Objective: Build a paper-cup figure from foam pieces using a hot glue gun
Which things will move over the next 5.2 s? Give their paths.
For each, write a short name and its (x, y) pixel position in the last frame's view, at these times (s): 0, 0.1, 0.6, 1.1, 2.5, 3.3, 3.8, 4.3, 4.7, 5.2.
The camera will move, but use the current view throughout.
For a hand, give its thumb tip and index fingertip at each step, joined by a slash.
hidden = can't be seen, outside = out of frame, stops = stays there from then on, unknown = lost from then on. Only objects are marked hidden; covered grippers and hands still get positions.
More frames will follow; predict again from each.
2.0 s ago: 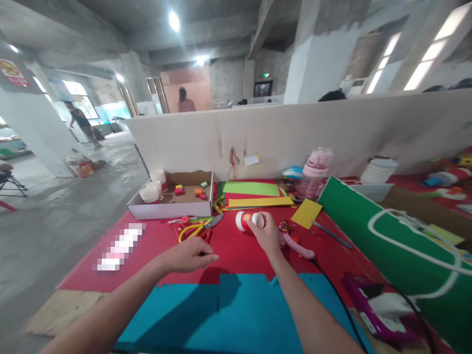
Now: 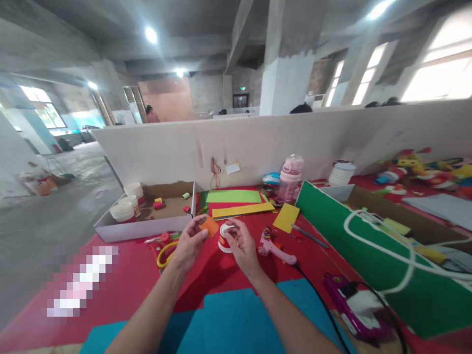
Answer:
red and white paper cup: (226, 239) (226, 239) (226, 239) (226, 239) (233, 221) stops
orange foam roll: (209, 226) (216, 232) (217, 237) (215, 236) (210, 240) (215, 244) (211, 241) (213, 246) (214, 247) (209, 244)
left hand: (208, 231)/(206, 216) (216, 239)/(211, 223) (214, 240)/(215, 229) (216, 242)/(216, 230) (207, 234)/(210, 232) (217, 243)/(217, 237) (214, 239)/(212, 238) (215, 240)/(216, 241) (218, 243)/(217, 242) (211, 237)/(212, 240)
right hand: (229, 234)/(230, 220) (225, 237)/(226, 223) (219, 244)/(223, 229) (221, 241)/(225, 245) (235, 229)/(234, 220) (219, 247)/(224, 249) (224, 238)/(227, 243) (217, 246)/(219, 247) (222, 244)/(224, 251) (221, 243)/(219, 242)

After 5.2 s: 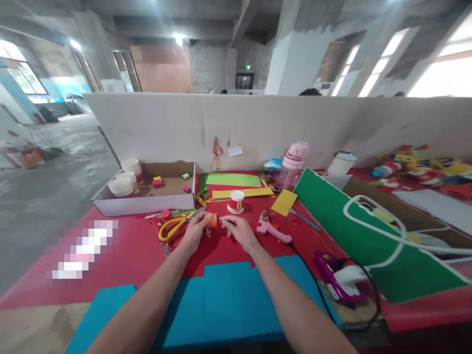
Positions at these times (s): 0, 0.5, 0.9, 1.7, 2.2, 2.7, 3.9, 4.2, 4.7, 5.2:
left hand: (213, 214)/(213, 217) (217, 217)/(216, 220) (217, 218)/(217, 221) (219, 217)/(216, 219) (215, 217)/(215, 219) (219, 221)/(218, 219) (220, 225)/(215, 214) (221, 225)/(219, 214) (223, 220)/(223, 218) (223, 220)/(222, 218)
right hand: (222, 221)/(220, 220) (221, 223)/(220, 225) (221, 223)/(222, 226) (223, 222)/(223, 227) (237, 212)/(237, 215) (219, 222)/(220, 228) (227, 214)/(229, 222) (222, 218)/(224, 224) (225, 221)/(229, 230) (223, 219)/(228, 229)

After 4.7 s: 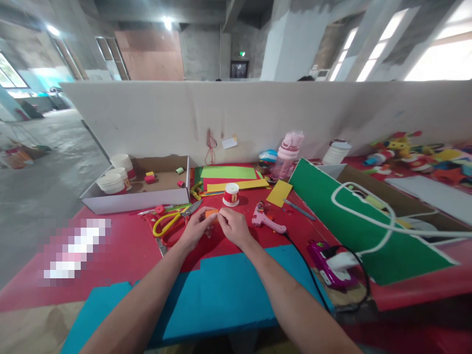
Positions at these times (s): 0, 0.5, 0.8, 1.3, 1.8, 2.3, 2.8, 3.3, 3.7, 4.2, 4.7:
left hand: (216, 214)/(217, 212) (216, 214)/(217, 212) (218, 213)/(218, 211) (216, 212)/(218, 216) (204, 208)/(206, 210) (203, 209)/(208, 204) (213, 214)/(216, 210) (206, 208)/(210, 210) (209, 211)/(212, 210) (204, 205)/(212, 216) (209, 208)/(214, 205)
right hand: (219, 214)/(224, 224) (217, 213)/(223, 222) (218, 213)/(224, 222) (219, 213)/(223, 223) (236, 200)/(233, 205) (219, 209)/(221, 219) (217, 219)/(220, 226) (218, 211)/(218, 215) (218, 215)/(219, 216) (214, 216)/(213, 211) (215, 216)/(217, 218)

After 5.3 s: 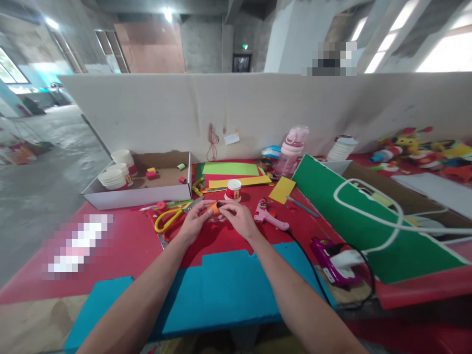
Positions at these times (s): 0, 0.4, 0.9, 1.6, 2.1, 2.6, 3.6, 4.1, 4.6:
right hand: (220, 209)/(218, 212) (220, 210)/(218, 213) (221, 210)/(219, 215) (221, 212)/(219, 216) (227, 208)/(223, 211) (224, 207)/(219, 208) (228, 202)/(227, 206) (219, 211)/(219, 210) (219, 212)/(219, 216)

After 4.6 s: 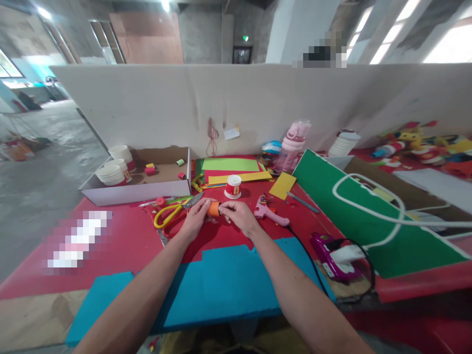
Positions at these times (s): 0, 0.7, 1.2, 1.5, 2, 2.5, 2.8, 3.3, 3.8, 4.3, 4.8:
orange foam roll: (214, 208) (213, 208) (213, 207) (220, 208) (223, 202) (215, 204) (213, 207) stops
left hand: (210, 201)/(215, 201) (212, 201)/(215, 202) (210, 199)/(214, 201) (216, 207)/(217, 200) (218, 208)/(216, 203) (217, 209)/(216, 198) (218, 212)/(217, 201) stops
right hand: (219, 208)/(218, 212) (220, 206)/(220, 209) (222, 200)/(226, 212) (224, 197)/(220, 205) (222, 201)/(220, 196) (219, 208)/(215, 198) (221, 202)/(219, 200) (217, 208)/(216, 208) (217, 209)/(219, 211) (217, 209)/(221, 212) (222, 202)/(220, 206)

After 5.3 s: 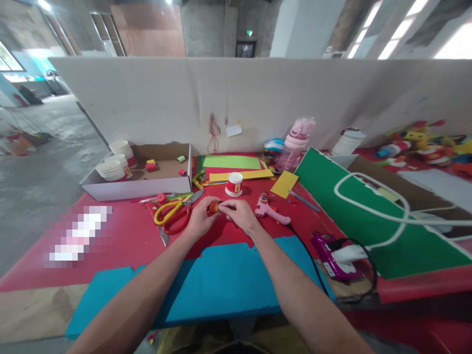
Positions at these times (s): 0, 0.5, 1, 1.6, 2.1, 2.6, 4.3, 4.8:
red and white paper cup: (235, 184) (235, 184) (235, 184) (235, 184) (235, 184) (235, 184) (238, 185) (236, 211)
orange foam roll: (214, 207) (215, 208) (215, 208) (215, 210) (214, 210) (217, 208) (258, 191) (270, 187)
left hand: (220, 212)/(221, 202) (220, 213)/(223, 204) (221, 212)/(222, 205) (218, 214)/(224, 208) (219, 213)/(222, 206) (220, 213)/(223, 203) (239, 186)/(241, 173) (233, 214)/(241, 205)
right hand: (218, 207)/(216, 208) (219, 208)/(217, 210) (218, 209)/(218, 211) (220, 212)/(217, 213) (217, 209)/(219, 212) (228, 194)/(226, 199) (251, 185)/(258, 185) (264, 181)/(269, 180)

